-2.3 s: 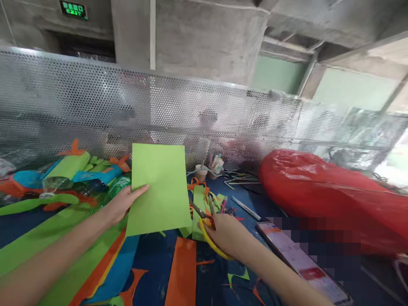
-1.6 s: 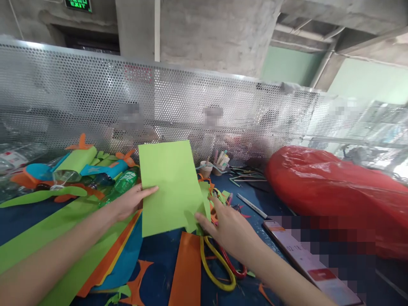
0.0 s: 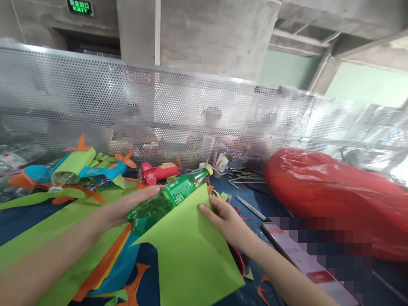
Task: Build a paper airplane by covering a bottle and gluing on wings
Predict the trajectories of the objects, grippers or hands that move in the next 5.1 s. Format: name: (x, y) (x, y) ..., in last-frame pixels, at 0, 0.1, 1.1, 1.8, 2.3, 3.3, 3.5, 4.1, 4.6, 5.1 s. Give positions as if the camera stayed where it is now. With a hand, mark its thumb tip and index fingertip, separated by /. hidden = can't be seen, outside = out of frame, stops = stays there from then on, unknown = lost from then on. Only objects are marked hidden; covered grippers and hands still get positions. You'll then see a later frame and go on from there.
light green paper sheet: (191, 251) (192, 246) (195, 239) (193, 198) (189, 207) (191, 214) (191, 214) (192, 205) (203, 193) (218, 210)
green plastic bottle with yellow cap: (168, 198) (170, 193) (180, 189) (212, 208) (201, 210) (196, 202) (196, 203) (201, 202) (207, 204) (209, 204)
left hand: (162, 186)/(169, 187) (164, 188)/(172, 188) (174, 201)/(175, 177) (184, 244)/(182, 194) (191, 250)/(184, 201) (186, 235)/(186, 207) (184, 238)/(186, 208) (189, 238)/(188, 209) (183, 209)/(186, 206) (199, 249)/(198, 214)
right hand: (198, 205)/(199, 211) (199, 202)/(201, 213) (206, 199)/(215, 206) (205, 249)/(189, 205) (193, 229)/(196, 197) (190, 222)/(193, 200) (186, 228)/(191, 206) (195, 220)/(195, 205) (225, 188)/(206, 187) (223, 191)/(207, 188)

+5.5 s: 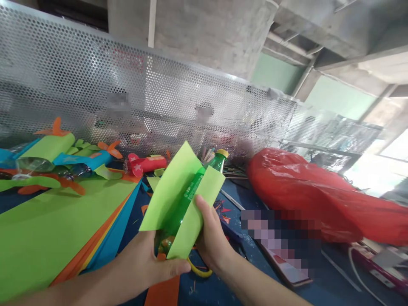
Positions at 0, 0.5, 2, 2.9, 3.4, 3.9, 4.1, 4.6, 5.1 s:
light green paper sheet: (184, 202) (193, 212) (183, 218) (183, 218) (183, 210) (182, 209) (175, 216) (180, 234) (179, 233)
green plastic bottle with yellow cap: (188, 202) (194, 208) (185, 212) (185, 210) (184, 207) (183, 205) (177, 214) (178, 236) (179, 232)
left hand: (187, 258)/(191, 228) (180, 251)/(179, 208) (175, 257)/(183, 213) (168, 256)/(179, 210) (168, 252)/(185, 203) (183, 245)/(177, 197) (176, 216)/(172, 201) (185, 248)/(186, 246) (186, 249)/(186, 234)
right hand: (195, 192)/(186, 187) (198, 197)/(196, 188) (188, 201)/(191, 186) (185, 203)/(193, 181) (190, 192)/(187, 185) (190, 189)/(187, 184) (184, 194)/(181, 191) (199, 178)/(187, 185) (203, 176)/(186, 187)

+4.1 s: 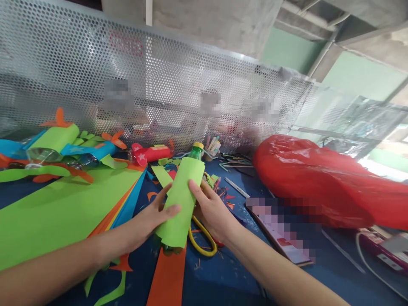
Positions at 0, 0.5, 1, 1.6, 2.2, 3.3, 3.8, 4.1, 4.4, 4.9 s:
light green paper sheet: (180, 201) (185, 218) (185, 217) (185, 199) (186, 189) (190, 194) (190, 195) (191, 196) (188, 195) (185, 194)
green plastic bottle with yellow cap: (182, 200) (184, 220) (185, 216) (185, 200) (187, 186) (190, 192) (191, 191) (194, 189) (190, 189) (187, 189)
left hand: (181, 201)/(177, 188) (190, 230)/(192, 228) (191, 231)/(191, 218) (183, 215)/(178, 183) (184, 213)/(180, 176) (182, 224)/(191, 191) (175, 229)/(191, 198) (171, 229)/(193, 202) (172, 225)/(192, 199) (174, 224)/(187, 198)
right hand: (189, 180)/(185, 178) (203, 165)/(191, 172) (208, 162)/(191, 174) (196, 175)/(197, 171) (196, 175)/(199, 168) (195, 177)/(196, 174) (199, 172)/(190, 170) (211, 169)/(192, 169) (196, 178)/(194, 169) (202, 172)/(196, 163)

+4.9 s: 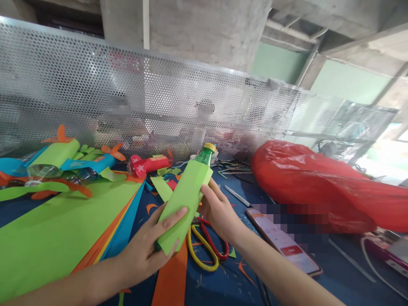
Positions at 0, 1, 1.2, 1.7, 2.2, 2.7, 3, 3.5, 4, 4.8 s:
light green paper sheet: (183, 205) (186, 204) (185, 206) (186, 205) (187, 205) (186, 211) (177, 221) (174, 219) (182, 212) (181, 208)
green plastic bottle with yellow cap: (185, 200) (187, 201) (187, 202) (187, 202) (188, 203) (186, 211) (177, 218) (175, 216) (184, 209) (186, 201)
left hand: (173, 237)/(185, 209) (185, 246)/(193, 207) (185, 250)/(193, 211) (183, 239)/(195, 210) (180, 241)/(195, 216) (172, 213)/(168, 188) (186, 232)/(184, 223) (183, 230)/(182, 220) (186, 239)/(181, 202) (180, 233)/(174, 186)
right hand: (198, 182)/(193, 173) (198, 180)/(192, 178) (198, 181)/(193, 177) (197, 180)/(192, 177) (197, 182)/(193, 179) (191, 185)/(187, 187) (184, 193)/(181, 191) (184, 193)/(181, 188) (185, 192)/(186, 185) (178, 204)/(186, 189)

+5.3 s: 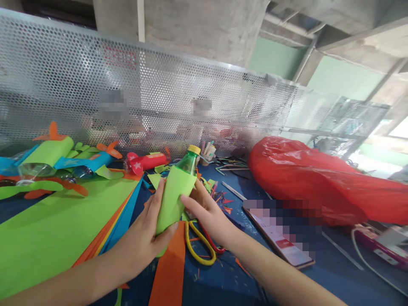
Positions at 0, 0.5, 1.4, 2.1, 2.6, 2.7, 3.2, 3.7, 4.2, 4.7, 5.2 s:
light green paper sheet: (174, 204) (173, 203) (160, 215) (165, 217) (158, 221) stops
green plastic bottle with yellow cap: (177, 197) (176, 196) (160, 214) (167, 215) (160, 219) stops
blue hot glue gun: (233, 222) (233, 222) hidden (224, 189) (207, 208) (205, 213) (199, 216) (201, 208) (204, 204) (196, 214) (202, 207)
left hand: (173, 218)/(164, 179) (173, 223)/(171, 186) (164, 217)/(167, 184) (163, 228)/(172, 198) (167, 223)/(169, 195) (167, 221)/(169, 196) (164, 215)/(168, 194) stops
right hand: (181, 196)/(180, 179) (175, 201)/(176, 183) (205, 206)/(206, 210) (222, 200)/(224, 191) (196, 212)/(212, 235) (193, 218)/(208, 238) (190, 222)/(195, 234) (191, 213)/(198, 224) (194, 209)/(205, 225) (186, 221)/(202, 241) (192, 212)/(204, 232)

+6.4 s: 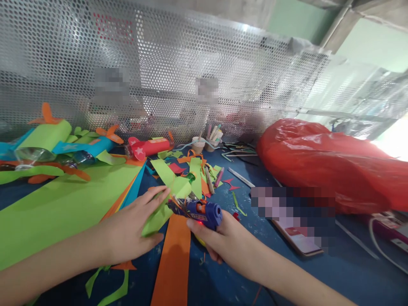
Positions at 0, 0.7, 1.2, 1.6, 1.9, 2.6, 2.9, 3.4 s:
blue hot glue gun: (199, 212) (183, 232) (190, 225) (224, 192) (196, 221) (193, 219) (183, 231) (196, 219)
right hand: (188, 220)/(188, 228) (172, 244)/(177, 253) (177, 234)/(178, 242) (207, 200)/(226, 224) (183, 232)/(186, 241) (180, 228)/(182, 236) (171, 244)/(175, 248) (183, 227)/(187, 235)

